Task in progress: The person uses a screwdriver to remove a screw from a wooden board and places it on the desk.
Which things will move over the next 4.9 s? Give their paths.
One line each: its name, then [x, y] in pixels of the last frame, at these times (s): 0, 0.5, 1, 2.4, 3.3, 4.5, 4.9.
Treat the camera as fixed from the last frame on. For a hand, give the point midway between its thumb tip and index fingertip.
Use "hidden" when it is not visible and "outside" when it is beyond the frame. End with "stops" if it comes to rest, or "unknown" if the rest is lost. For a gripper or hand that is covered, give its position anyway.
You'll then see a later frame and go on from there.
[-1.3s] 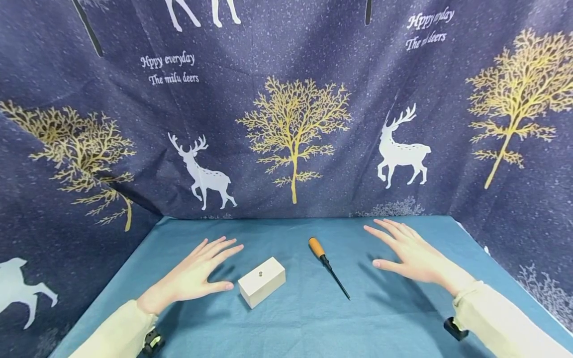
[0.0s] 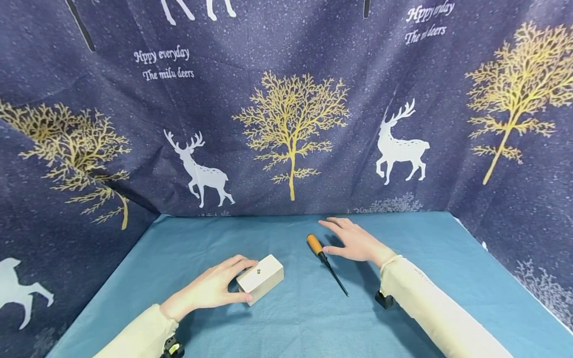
orange-handled screwdriver: [324, 261] [324, 261] [326, 261] [328, 253] [326, 243] [319, 236] [320, 242]
pale wooden block: [261, 279] [260, 279] [261, 279] [263, 280] [277, 284] [305, 293] [308, 294]
small metal screw: [259, 271] [258, 271] [259, 271] [261, 272] [275, 277] [303, 286] [306, 287]
left hand: [254, 283] [255, 282] [255, 282] [256, 282] [268, 283] [296, 291] [299, 292]
right hand: [321, 236] [312, 242] [309, 247] [315, 239] [317, 227] [321, 219] [321, 226]

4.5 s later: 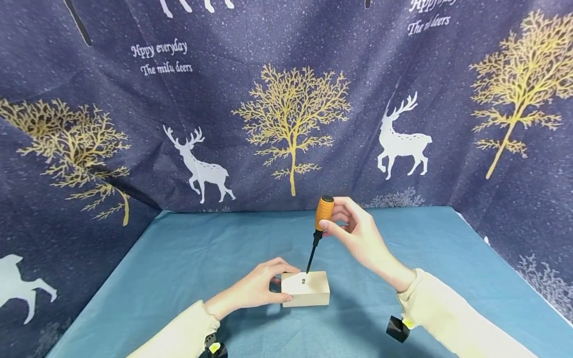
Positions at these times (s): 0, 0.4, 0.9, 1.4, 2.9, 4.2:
orange-handled screwdriver: [319, 233] [320, 239] [321, 243] [325, 247] [324, 250] [320, 249]
pale wooden block: [305, 288] [308, 290] [310, 293] [313, 297] stops
small metal screw: [304, 281] [307, 283] [309, 285] [311, 290] stops
left hand: [297, 287] [300, 288] [301, 292] [304, 296] stops
right hand: [321, 215] [321, 222] [324, 226] [329, 229] [324, 227] [321, 221]

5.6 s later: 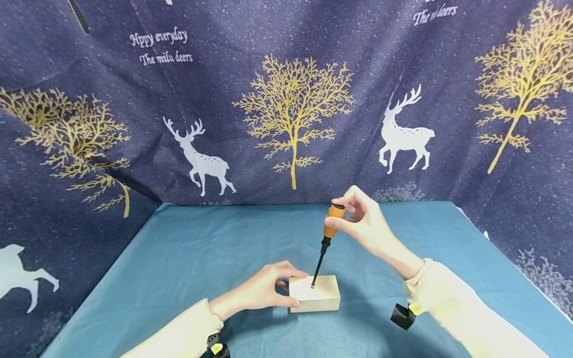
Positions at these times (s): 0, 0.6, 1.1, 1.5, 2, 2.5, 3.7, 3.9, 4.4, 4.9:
right hand: [331, 214] [325, 219] [322, 212] [323, 217] [317, 205] [321, 208] [324, 209] [325, 210] [326, 208] [322, 210]

